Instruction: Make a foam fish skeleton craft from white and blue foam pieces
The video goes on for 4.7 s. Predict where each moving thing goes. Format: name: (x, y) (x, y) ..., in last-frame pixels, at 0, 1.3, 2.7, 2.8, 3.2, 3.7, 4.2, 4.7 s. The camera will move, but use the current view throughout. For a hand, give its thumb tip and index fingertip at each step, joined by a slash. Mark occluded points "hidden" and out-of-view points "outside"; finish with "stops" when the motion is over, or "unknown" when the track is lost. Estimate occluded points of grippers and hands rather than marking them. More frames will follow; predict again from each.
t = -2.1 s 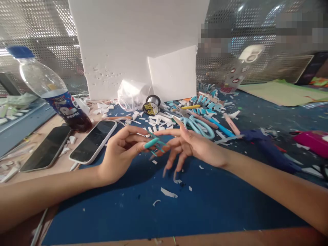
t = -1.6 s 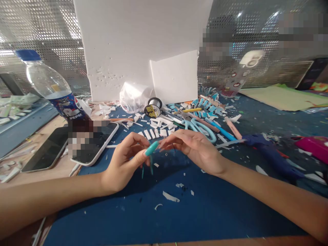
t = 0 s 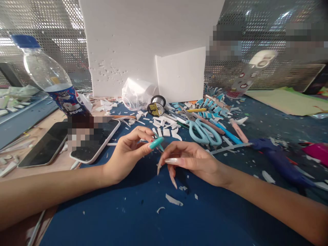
left hand: (156, 143)/(153, 143) (164, 161)/(163, 161) (143, 135)/(142, 126) (143, 135)/(144, 127) (145, 135)/(148, 128) (145, 135)/(147, 128) (147, 136)/(147, 129) (148, 139)/(145, 133)
right hand: (172, 160)/(165, 161) (172, 144)/(170, 152) (171, 133)/(173, 148) (167, 128)/(169, 143) (148, 133)/(153, 142) (147, 135)/(154, 142) (149, 130)/(160, 140) (148, 133)/(158, 142)

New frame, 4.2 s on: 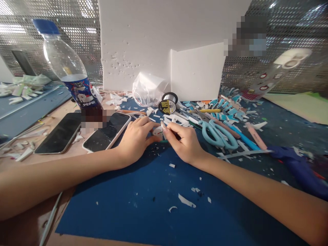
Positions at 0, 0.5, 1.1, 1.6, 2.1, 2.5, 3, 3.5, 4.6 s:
white and blue foam fish head piece: (158, 130) (158, 131) (158, 131) (161, 132) (164, 134) (168, 132) (170, 133) (170, 130) (170, 128)
left hand: (159, 134)/(159, 127) (159, 137)/(157, 131) (161, 138)/(158, 133) (161, 137)/(166, 122) (159, 136)/(164, 117) (160, 136)/(163, 119) (161, 134)/(163, 119) (160, 132)/(164, 122) (157, 121)/(159, 126)
right hand: (164, 128)/(175, 140) (162, 132)/(172, 142) (160, 130)/(167, 140) (163, 131)/(168, 136) (160, 145)/(155, 130) (163, 140)/(163, 130) (165, 144)/(164, 130) (164, 140)/(165, 127) (164, 135)/(168, 126)

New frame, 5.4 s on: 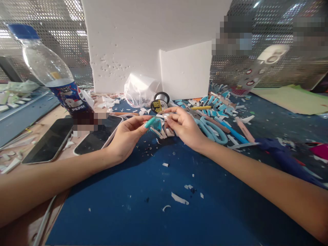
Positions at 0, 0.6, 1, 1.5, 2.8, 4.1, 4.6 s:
white and blue foam fish head piece: (158, 122) (159, 120) (158, 120) (159, 123) (160, 130) (161, 134) (158, 136)
left hand: (150, 124)/(151, 117) (148, 122)/(150, 123) (152, 126)/(151, 116) (151, 125)/(152, 122) (162, 137)/(159, 139) (162, 145)/(160, 137) (160, 143)/(155, 128)
right hand: (164, 116)/(163, 114) (164, 115)/(165, 116) (162, 117)/(164, 117) (159, 121)/(161, 121) (158, 126)/(161, 126) (161, 126)/(164, 134) (162, 122)/(164, 128)

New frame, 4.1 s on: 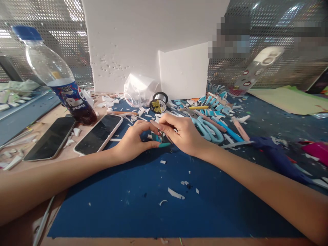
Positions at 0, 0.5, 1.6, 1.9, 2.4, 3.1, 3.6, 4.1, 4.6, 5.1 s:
white and blue foam fish head piece: (158, 132) (156, 134) (153, 138) (153, 140) (156, 121) (157, 121) (154, 119) stops
left hand: (160, 142)/(158, 135) (158, 141)/(153, 126) (153, 143)/(158, 127) (155, 145)/(163, 134) (150, 126)/(154, 113) (153, 128)/(152, 120) (148, 122)/(143, 123) (146, 121)/(143, 123) (147, 121)/(142, 123) (149, 121)/(149, 126)
right hand: (158, 125)/(162, 132) (159, 120)/(161, 126) (150, 133)/(154, 137) (149, 136)/(149, 141) (158, 116)/(160, 121) (158, 119)/(160, 121) stops

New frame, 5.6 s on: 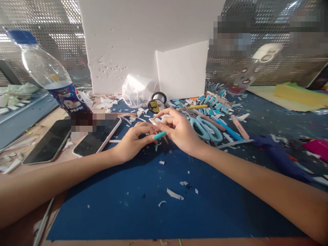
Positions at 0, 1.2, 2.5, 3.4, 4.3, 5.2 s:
dark blue hot glue gun: (273, 151) (273, 151) (273, 151) (273, 147) (205, 112) (195, 129)
white and blue foam fish head piece: (155, 128) (156, 133) (181, 136) (247, 130) (154, 128) (152, 130)
left hand: (158, 135)/(155, 143) (160, 138)/(159, 145) (185, 140)/(176, 142) (249, 132)/(241, 138) (153, 131)/(155, 137) (150, 131)/(151, 138)
right hand: (154, 121)/(157, 119) (157, 117)/(154, 123) (243, 150)/(247, 152) (280, 156)/(297, 153) (188, 125)/(191, 136) (179, 139)/(199, 157)

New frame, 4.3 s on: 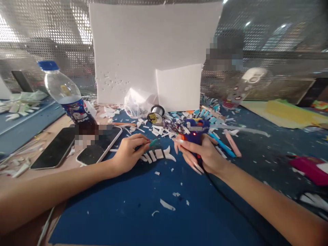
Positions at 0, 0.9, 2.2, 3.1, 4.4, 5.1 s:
dark blue hot glue gun: (195, 130) (187, 143) stops
right hand: (179, 142)/(182, 151) (173, 152)/(190, 170) (172, 152)/(190, 170) (173, 156)/(190, 169) (173, 151)/(177, 162) (174, 151)/(176, 159)

